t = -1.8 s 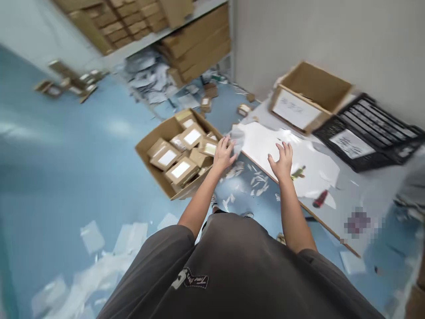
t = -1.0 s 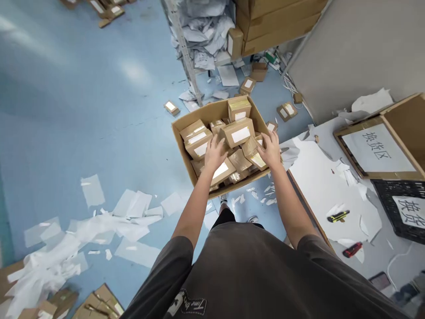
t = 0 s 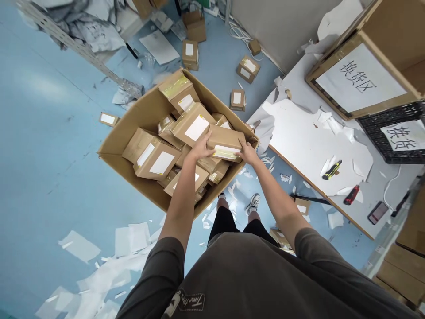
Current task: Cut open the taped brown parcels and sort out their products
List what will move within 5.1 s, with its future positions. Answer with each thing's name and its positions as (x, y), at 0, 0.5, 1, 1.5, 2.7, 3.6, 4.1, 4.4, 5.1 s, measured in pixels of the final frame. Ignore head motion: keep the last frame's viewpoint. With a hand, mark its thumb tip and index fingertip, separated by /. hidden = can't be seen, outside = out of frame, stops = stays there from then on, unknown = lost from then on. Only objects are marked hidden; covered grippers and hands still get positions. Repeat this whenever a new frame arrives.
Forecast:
small taped brown parcel with white label: (225, 144) (265, 123) (325, 145) (318, 147) (325, 145) (323, 144) (320, 145) (327, 143) (323, 143)
left hand: (218, 152)/(213, 131) (249, 144)/(248, 122) (305, 155)/(314, 139) (302, 154)/(309, 139) (313, 146)/(316, 132) (311, 147)/(311, 136) (319, 132)/(310, 124) (316, 138)/(314, 125) (322, 166)/(328, 153)
right hand: (235, 154)/(239, 138) (273, 147)/(284, 124) (322, 163)/(331, 151) (316, 163)/(325, 153) (327, 160)/(337, 150) (325, 162)/(330, 153) (337, 148)/(339, 145) (333, 158)/(338, 150) (324, 163)/(330, 142)

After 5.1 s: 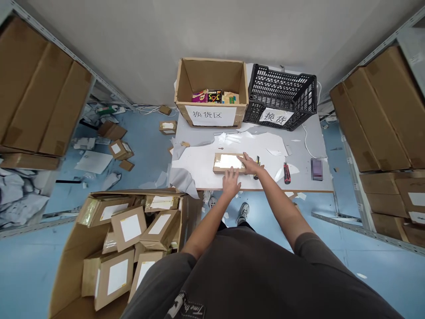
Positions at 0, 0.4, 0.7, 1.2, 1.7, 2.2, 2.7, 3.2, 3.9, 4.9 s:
yellow and black utility knife: (257, 167) (257, 167) (257, 166) (256, 161) (232, 158) (232, 158) (231, 158) (233, 160) (242, 179) (251, 187)
left hand: (240, 181)/(237, 168) (229, 180)/(229, 164) (227, 165)/(225, 155) (224, 166)/(220, 150) (229, 167)/(222, 152) (231, 166)/(222, 152) (232, 166)/(223, 153) (232, 167)/(224, 155) (233, 167)/(224, 153) (231, 178)/(239, 173)
right hand: (244, 174)/(236, 157) (239, 185)/(236, 169) (260, 169)/(260, 168) (255, 162)/(257, 156) (228, 160)/(231, 152) (231, 160)/(230, 153) (231, 163)/(230, 154) (232, 167)/(232, 158) (246, 185)/(243, 178) (252, 192)/(251, 184)

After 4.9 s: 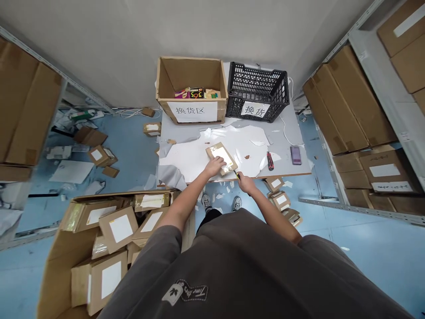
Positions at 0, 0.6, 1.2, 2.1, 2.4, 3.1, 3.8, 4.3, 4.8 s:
small taped brown parcel with white label: (221, 159) (221, 161) (206, 156) (207, 158) (207, 158) stops
yellow and black utility knife: (238, 175) (239, 161) (226, 154) (231, 165) (232, 166) (231, 168) (234, 160) stops
left hand: (219, 169)/(226, 164) (225, 174)/(228, 166) (216, 167)/(218, 157) (215, 168)/(218, 153) (215, 169)/(216, 154) (215, 169)/(216, 154) (216, 159)/(217, 151) (215, 158)/(217, 153) (215, 159)/(217, 157)
right hand: (239, 180)/(238, 174) (233, 166)/(238, 160) (220, 154)/(222, 151) (226, 162)/(228, 164) (226, 163)/(227, 166) (224, 165)/(226, 169) (230, 160)/(231, 162) (227, 161)/(228, 161) (227, 161)/(227, 160)

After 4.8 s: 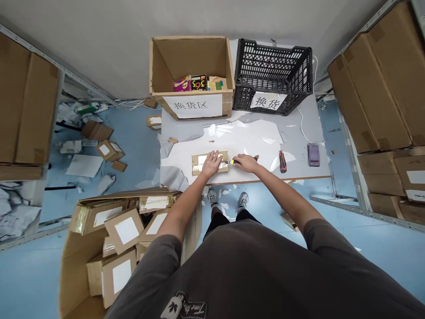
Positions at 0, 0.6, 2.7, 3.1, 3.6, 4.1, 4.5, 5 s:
small taped brown parcel with white label: (210, 163) (210, 163) (203, 157) (204, 158) (205, 160) (204, 160) (204, 159) (204, 163)
yellow and black utility knife: (238, 161) (239, 160) (225, 156) (234, 169) (232, 166) (232, 177) (237, 170) (233, 164)
left hand: (220, 161)/(223, 157) (220, 162)/(223, 157) (209, 171)/(213, 164) (213, 172)/(215, 160) (214, 172)/(214, 157) (216, 167)/(216, 156) (214, 162)/(218, 154) (211, 163)/(216, 157)
right hand: (233, 164)/(233, 161) (233, 163)/(233, 161) (213, 153)/(222, 152) (227, 165)/(231, 166) (227, 165)/(229, 168) (225, 173)/(228, 176) (230, 168)/(230, 170) (228, 166)/(228, 163)

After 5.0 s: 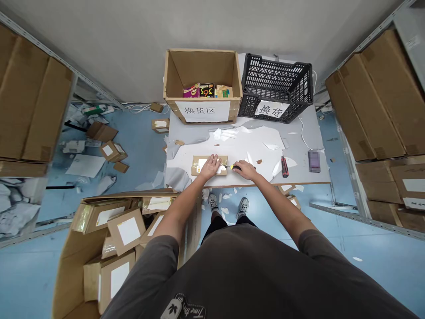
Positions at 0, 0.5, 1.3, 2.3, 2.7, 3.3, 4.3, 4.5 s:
yellow and black utility knife: (238, 167) (238, 164) (237, 163) (248, 165) (247, 165) (245, 165) (232, 169) (224, 171)
left hand: (216, 166)/(221, 160) (216, 166)/(221, 161) (217, 167)/(221, 160) (220, 162)/(221, 159) (221, 163)/(220, 158) (219, 174)/(216, 156) (204, 165)/(212, 166) (205, 167)/(209, 168)
right hand: (233, 169)/(232, 166) (234, 166)/(232, 164) (234, 166)/(232, 163) (251, 156)/(249, 163) unknown

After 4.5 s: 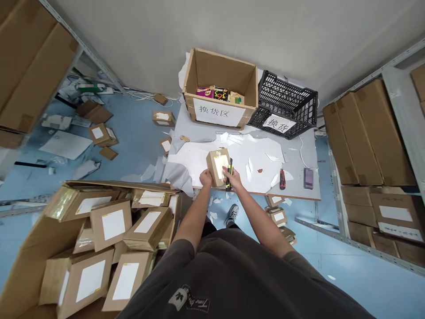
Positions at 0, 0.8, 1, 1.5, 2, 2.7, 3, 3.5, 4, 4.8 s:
small taped brown parcel with white label: (219, 167) (221, 165) stops
yellow and black utility knife: (229, 174) (222, 155) (221, 154) (222, 156) (229, 172) (235, 181) (246, 182) (244, 179) (241, 173) (244, 176)
left hand: (208, 168)/(210, 169) (219, 176)/(214, 154) (221, 173)/(216, 151) (222, 174)/(216, 151) (221, 174)/(216, 151) (222, 174)/(216, 150) (225, 176)/(231, 169) (228, 173)/(233, 168) (226, 172)/(232, 164) (227, 177)/(232, 167)
right hand: (222, 169)/(225, 168) (218, 155)/(221, 155) (218, 155)/(220, 154) (221, 164)/(223, 157) (228, 176)/(229, 173) (237, 186)/(235, 182) (244, 179)/(242, 177) (242, 175)/(240, 174) stops

